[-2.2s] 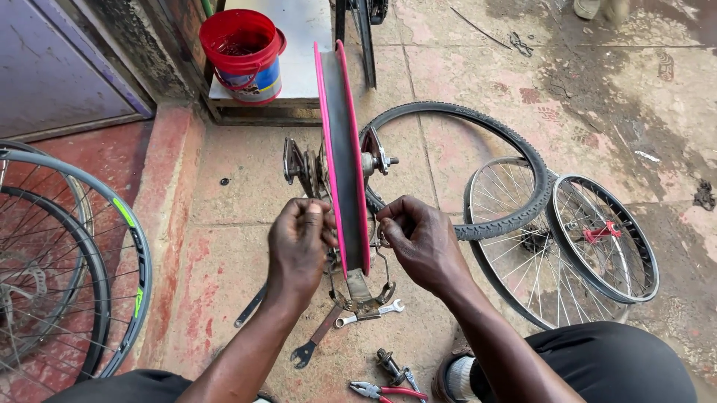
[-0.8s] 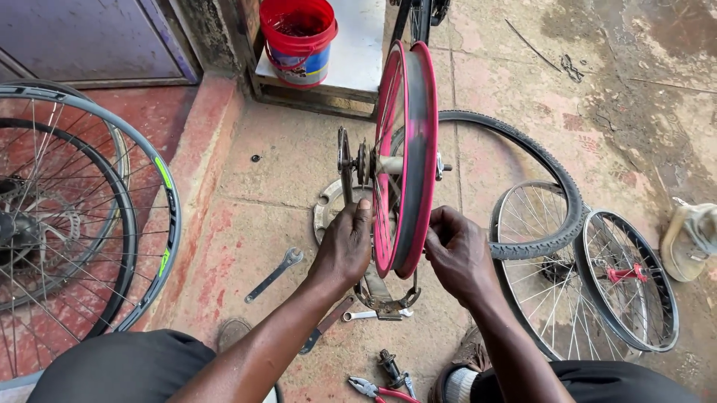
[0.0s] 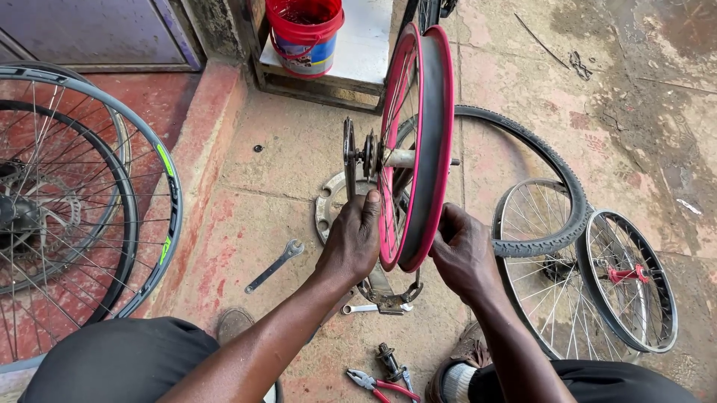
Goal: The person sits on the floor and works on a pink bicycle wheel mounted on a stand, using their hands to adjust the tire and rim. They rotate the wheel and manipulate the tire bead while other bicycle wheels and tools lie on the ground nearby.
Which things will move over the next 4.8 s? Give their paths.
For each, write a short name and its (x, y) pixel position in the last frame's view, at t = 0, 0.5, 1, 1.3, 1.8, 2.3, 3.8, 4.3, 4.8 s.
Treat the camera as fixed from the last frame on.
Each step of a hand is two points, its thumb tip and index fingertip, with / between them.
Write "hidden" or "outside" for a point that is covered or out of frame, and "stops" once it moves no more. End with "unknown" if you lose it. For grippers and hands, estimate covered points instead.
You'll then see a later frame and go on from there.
left hand: (373, 193)/(378, 227) (373, 187)/(398, 223) (377, 194)/(385, 221) (376, 185)/(406, 213) (378, 192)/(403, 213) (361, 195)/(375, 194) (371, 196)/(386, 208) (391, 220)/(391, 201) (385, 217)/(393, 217)
right hand: (426, 224)/(423, 232) (421, 225)/(419, 234) (417, 226)/(417, 234) (419, 222)/(418, 234) (409, 225)/(410, 235) (409, 226)/(419, 236) (410, 228)/(418, 238) (408, 233)/(422, 239) (403, 236)/(410, 240)

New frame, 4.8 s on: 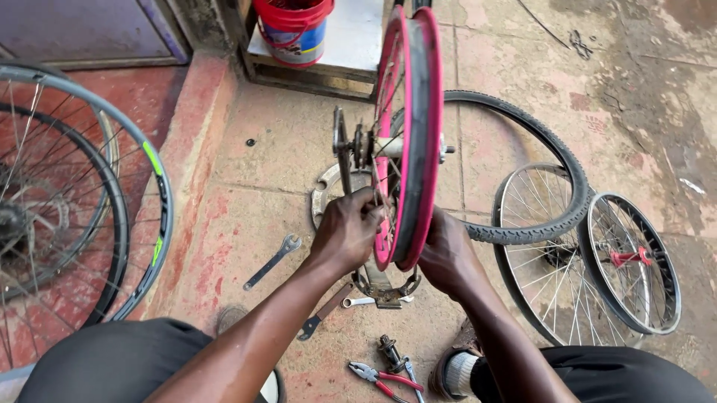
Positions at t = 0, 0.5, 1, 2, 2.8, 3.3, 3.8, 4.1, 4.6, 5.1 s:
pink bicycle wheel: (407, 141) (397, 138) (391, 138) (390, 136) (395, 139) (394, 138) (391, 139) (395, 139) (391, 137) (407, 145)
left hand: (372, 213)/(381, 213) (380, 214)/(383, 215) (382, 207)/(382, 215) (387, 206)/(393, 220) (377, 211)/(390, 212) stops
right hand: (391, 231)/(399, 235) (401, 224)/(394, 219) (402, 228)/(397, 214) (391, 224)/(393, 223) (374, 244)/(388, 228) (388, 225)/(389, 224) (396, 230)/(401, 216) (398, 228)/(397, 229) (391, 227)/(391, 236) (393, 233)/(395, 242)

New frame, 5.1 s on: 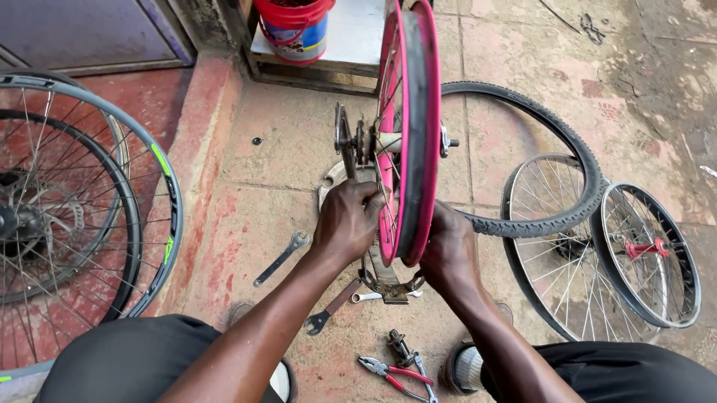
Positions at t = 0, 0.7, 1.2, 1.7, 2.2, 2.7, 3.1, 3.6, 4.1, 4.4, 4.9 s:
pink bicycle wheel: (408, 137) (408, 135) (409, 136) (407, 134) (411, 134) (407, 136) (412, 136) (411, 135) (405, 134) (400, 134) (391, 134)
left hand: (380, 199)/(376, 212) (336, 156)/(367, 175) (365, 171)/(388, 175) (364, 195)/(370, 188) (370, 196)/(365, 195) (360, 180)/(381, 189) (376, 191)/(372, 188) (389, 194)/(387, 214) (378, 196)/(387, 214) (381, 200)/(382, 218) (392, 201)/(389, 225)
right hand: (396, 226)/(397, 234) (436, 193)/(442, 190) (446, 195)/(447, 182) (445, 196)/(443, 179) (441, 190)/(435, 183) (422, 197)/(427, 186) (424, 198)/(426, 187) (407, 215)/(409, 199) (408, 209)/(403, 207) (410, 215)/(399, 204) (405, 213)/(398, 202)

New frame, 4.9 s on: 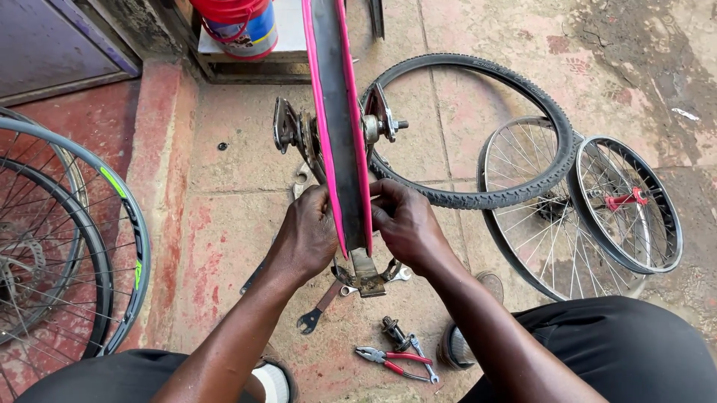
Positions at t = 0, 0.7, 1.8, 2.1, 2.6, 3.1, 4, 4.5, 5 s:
pink bicycle wheel: (337, 128) (348, 134) (358, 130) (364, 126) (365, 121) (366, 123) (371, 127) (367, 120) (367, 115)
left hand: (345, 197)/(348, 222) (327, 171)/(339, 222) (339, 196)/(338, 226) (338, 197)/(336, 219) (338, 197)/(336, 211) (339, 196)/(341, 215) (335, 206)/(342, 219) (341, 210)/(346, 208) (339, 208)/(341, 202)
right hand: (364, 207)/(357, 196) (352, 205)/(358, 208) (360, 209)/(364, 214) (360, 218)/(356, 206) (354, 218)/(358, 202) (351, 220)/(357, 206) (356, 224)/(366, 216) (379, 209)/(361, 201) (352, 218)/(366, 206)

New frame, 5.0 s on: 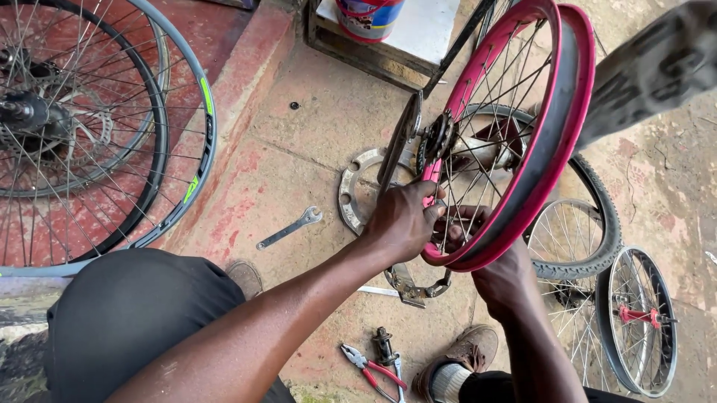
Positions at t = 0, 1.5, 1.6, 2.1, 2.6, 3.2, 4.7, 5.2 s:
pink bicycle wheel: (506, 139) (493, 152) (493, 154) (483, 157) (477, 159) (476, 155) (470, 153) (465, 152)
small silver spoke wrench: (453, 234) (441, 245) (442, 241) (433, 235) (429, 234) hidden (426, 221) (422, 227)
left hand: (435, 209)/(436, 205) (435, 211)/(428, 210) (438, 210)/(429, 207) (427, 234)/(420, 239) (414, 234)/(419, 237) (432, 226)/(416, 249) (425, 229)/(420, 224) (417, 224)/(419, 223)
right hand: (453, 223)/(460, 218) (455, 245)/(449, 231) (457, 237)/(445, 230) (451, 250)/(448, 243) (438, 251)/(441, 252) (434, 244)/(438, 247) (436, 237)/(436, 238) (441, 232)/(430, 234)

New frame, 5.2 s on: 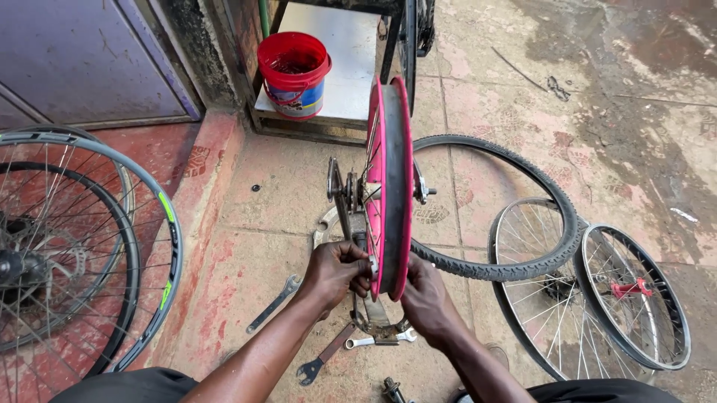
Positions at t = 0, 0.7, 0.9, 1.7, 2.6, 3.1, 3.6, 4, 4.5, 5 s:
pink bicycle wheel: (388, 189) (395, 188) (397, 188) (395, 190) (397, 191) (397, 186) (398, 193) (401, 192) (403, 193) (399, 187)
left hand: (369, 265)/(369, 264) (382, 267)/(378, 257) (376, 267)/(374, 253) (377, 272)/(376, 260) (381, 270)/(381, 272) (391, 265)/(385, 269) (391, 270)/(380, 267) (384, 267)/(388, 265) (387, 283)/(385, 261) (380, 268)/(378, 261)
right hand: (383, 269)/(377, 273) (402, 255)/(390, 271) (396, 261)/(395, 259) (379, 268)/(387, 257) (391, 264)/(382, 273) (395, 262)/(393, 278) (402, 266)/(404, 300) (411, 260)/(397, 280) (385, 283)/(391, 267) (393, 272)/(386, 276)

